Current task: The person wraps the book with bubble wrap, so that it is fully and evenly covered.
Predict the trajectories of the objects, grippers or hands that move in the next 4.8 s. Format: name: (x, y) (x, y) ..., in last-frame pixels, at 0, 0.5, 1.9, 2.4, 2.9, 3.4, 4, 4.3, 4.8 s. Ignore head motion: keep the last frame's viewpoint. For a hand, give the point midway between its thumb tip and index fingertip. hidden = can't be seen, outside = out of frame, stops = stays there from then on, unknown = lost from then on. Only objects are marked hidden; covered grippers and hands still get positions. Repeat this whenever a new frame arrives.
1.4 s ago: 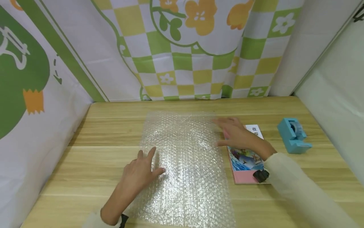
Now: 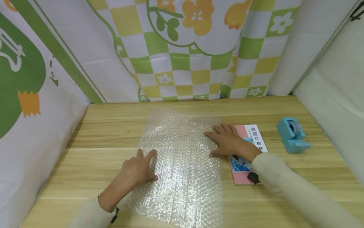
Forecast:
clear bubble wrap sheet: (180, 163) (178, 161) (179, 158) (178, 157) stops
pink illustrated book: (245, 158) (245, 158) (245, 158) (245, 158) (245, 158) (245, 158) (245, 158) (267, 162) (266, 162)
left hand: (159, 164) (158, 156) (159, 149) (158, 148) (175, 140) (213, 146) (233, 153) (232, 157) (240, 161)
right hand: (209, 143) (210, 143) (212, 147) (217, 143) (241, 140) (260, 142) (272, 148) (272, 152) (272, 155)

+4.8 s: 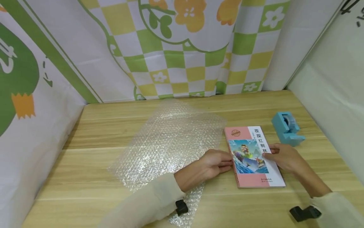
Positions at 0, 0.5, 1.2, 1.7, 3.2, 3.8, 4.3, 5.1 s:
pink illustrated book: (253, 156) (255, 155) (258, 151) (250, 147) (182, 140) (171, 142) stops
left hand: (235, 157) (239, 156) (244, 152) (233, 147) (167, 143) (159, 147) stops
right hand: (267, 150) (269, 151) (270, 148) (265, 144) (200, 138) (188, 142) stops

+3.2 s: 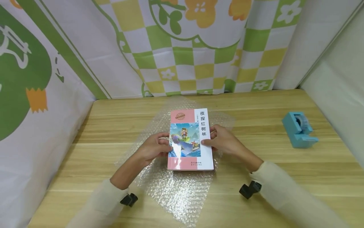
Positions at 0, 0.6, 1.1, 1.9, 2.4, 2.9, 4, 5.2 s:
clear bubble wrap sheet: (181, 181) (181, 181) (181, 181) (181, 181) (181, 181) (181, 181) (181, 181) (175, 169)
pink illustrated book: (190, 139) (179, 140) stops
left hand: (175, 141) (166, 144) (165, 146) (166, 146) (166, 143) (166, 142) (166, 145) (170, 149)
right hand: (207, 137) (196, 140) (194, 143) (194, 141) (194, 140) (189, 168) (188, 210) (184, 165)

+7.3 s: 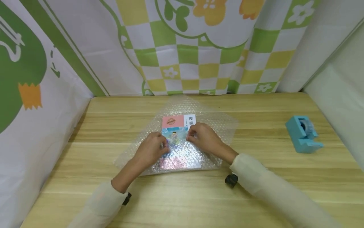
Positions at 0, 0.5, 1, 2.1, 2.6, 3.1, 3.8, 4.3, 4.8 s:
left hand: (171, 151) (173, 143) (175, 140) (176, 146) stops
right hand: (190, 139) (190, 140) (190, 139) (192, 100) (192, 99) (189, 101) (184, 101) (183, 109) (184, 116)

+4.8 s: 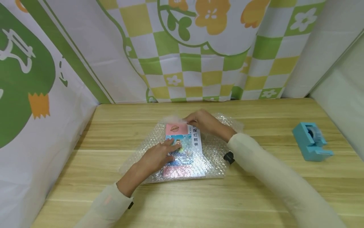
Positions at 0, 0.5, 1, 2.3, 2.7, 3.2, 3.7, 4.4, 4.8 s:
left hand: (180, 153) (180, 152) (180, 152) (178, 145) stops
right hand: (188, 123) (188, 132) (192, 133) (190, 142) (189, 142) (190, 142) (191, 141) (211, 131) (233, 121)

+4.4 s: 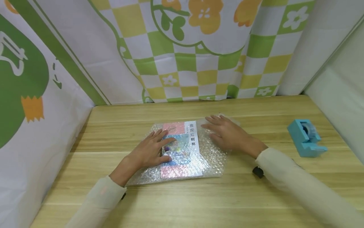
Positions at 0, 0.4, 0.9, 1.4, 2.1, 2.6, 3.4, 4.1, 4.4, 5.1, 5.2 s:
right hand: (208, 130) (229, 120) (240, 121) (235, 127) (229, 120) (219, 119) (206, 122) (188, 130) (183, 133) (181, 137) (181, 139)

